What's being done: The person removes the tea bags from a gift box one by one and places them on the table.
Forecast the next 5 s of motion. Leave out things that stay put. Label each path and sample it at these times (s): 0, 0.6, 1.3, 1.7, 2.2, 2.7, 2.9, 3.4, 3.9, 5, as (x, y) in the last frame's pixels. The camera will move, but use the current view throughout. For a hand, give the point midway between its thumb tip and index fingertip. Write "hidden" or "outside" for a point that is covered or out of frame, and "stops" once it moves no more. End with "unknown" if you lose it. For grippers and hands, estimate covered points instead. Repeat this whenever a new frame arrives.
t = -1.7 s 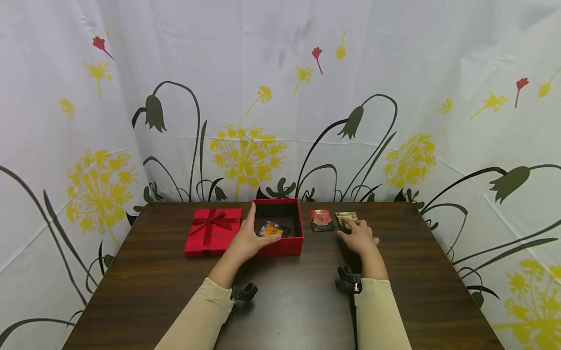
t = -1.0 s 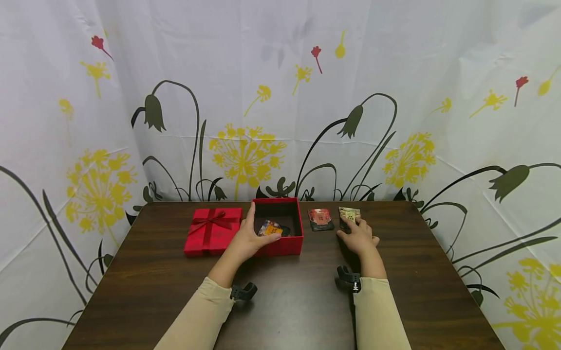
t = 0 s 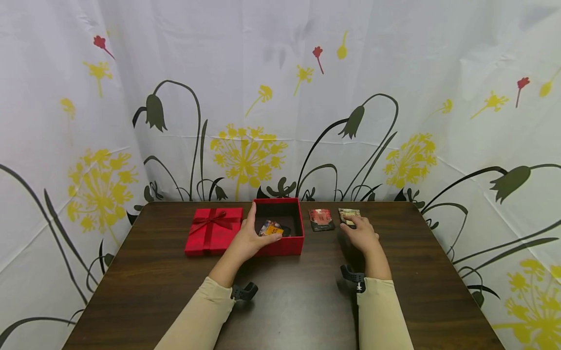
right hand: (332, 219) (324, 205) (282, 208) (266, 203) (261, 209) (259, 217) (258, 214) (258, 218) (258, 220) (260, 213)

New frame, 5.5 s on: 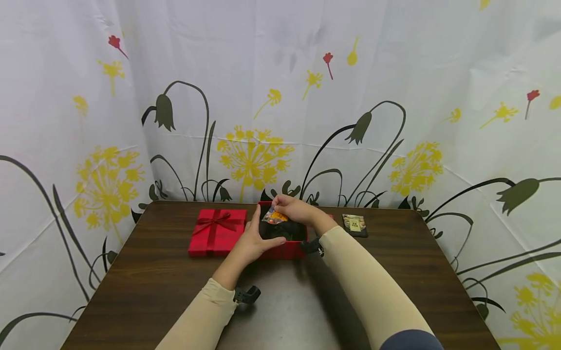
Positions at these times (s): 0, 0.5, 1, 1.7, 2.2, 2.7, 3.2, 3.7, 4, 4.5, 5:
orange tea bag: (278, 217) (282, 206) (292, 206) (328, 208) (358, 205) (386, 206) (390, 222) (386, 231) (386, 232) (387, 229) (387, 226)
right hand: (264, 208) (262, 206) (272, 205) (325, 211) (353, 201) (380, 209) (381, 222) (375, 233) (375, 232) (367, 230) (367, 229)

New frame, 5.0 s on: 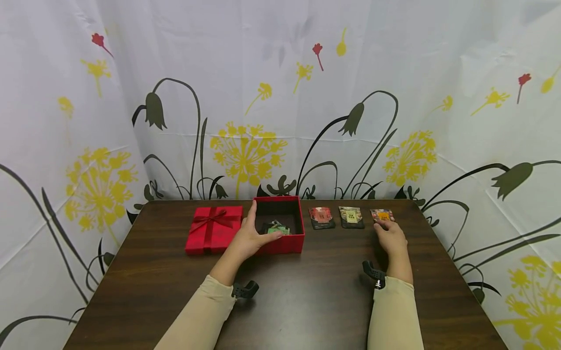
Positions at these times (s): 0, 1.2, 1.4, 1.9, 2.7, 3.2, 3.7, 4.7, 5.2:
right hand: (364, 222) (375, 216) (381, 213) (361, 197) (266, 209) (262, 196) (259, 202) (256, 209) (258, 223)

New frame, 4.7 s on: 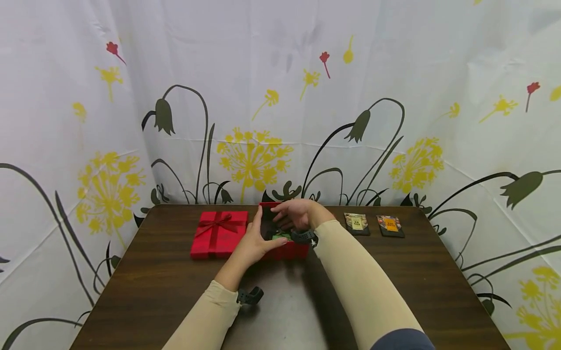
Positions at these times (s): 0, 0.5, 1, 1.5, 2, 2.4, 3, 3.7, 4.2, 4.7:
light green tea bag: (280, 234) (282, 233) (277, 233) (277, 224) (277, 221) (279, 223) (276, 205) (308, 199) (329, 216) (338, 233)
right hand: (262, 214) (263, 228) (261, 230) (264, 212) (265, 209) (263, 211) (270, 202) (300, 198) (321, 216) (329, 231)

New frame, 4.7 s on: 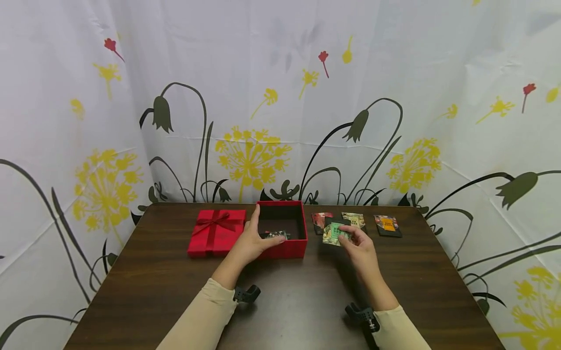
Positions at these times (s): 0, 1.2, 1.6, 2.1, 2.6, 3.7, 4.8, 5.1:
light green tea bag: (336, 232) (331, 250) (329, 251) (330, 252) (325, 255) stops
right hand: (327, 230) (321, 248) (321, 249) (323, 246) (330, 242) (336, 237) (274, 212) (268, 218)

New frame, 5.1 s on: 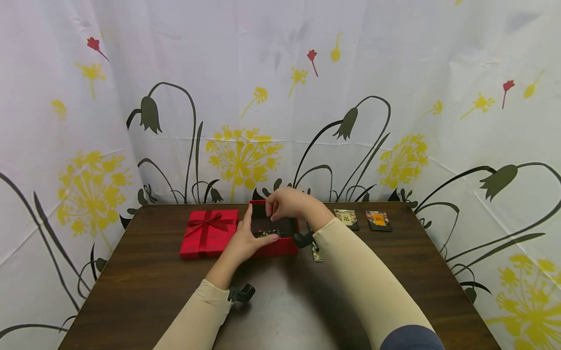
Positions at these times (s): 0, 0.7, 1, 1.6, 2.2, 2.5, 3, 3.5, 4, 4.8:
teal tea bag: (267, 232) (267, 232) (267, 232) (267, 232) (263, 234) (266, 233) (270, 229) (267, 224) (267, 224) (284, 226)
right hand: (261, 217) (264, 223) (262, 227) (262, 233) (261, 232) (262, 231) (257, 221) (255, 217) (252, 217) (273, 222)

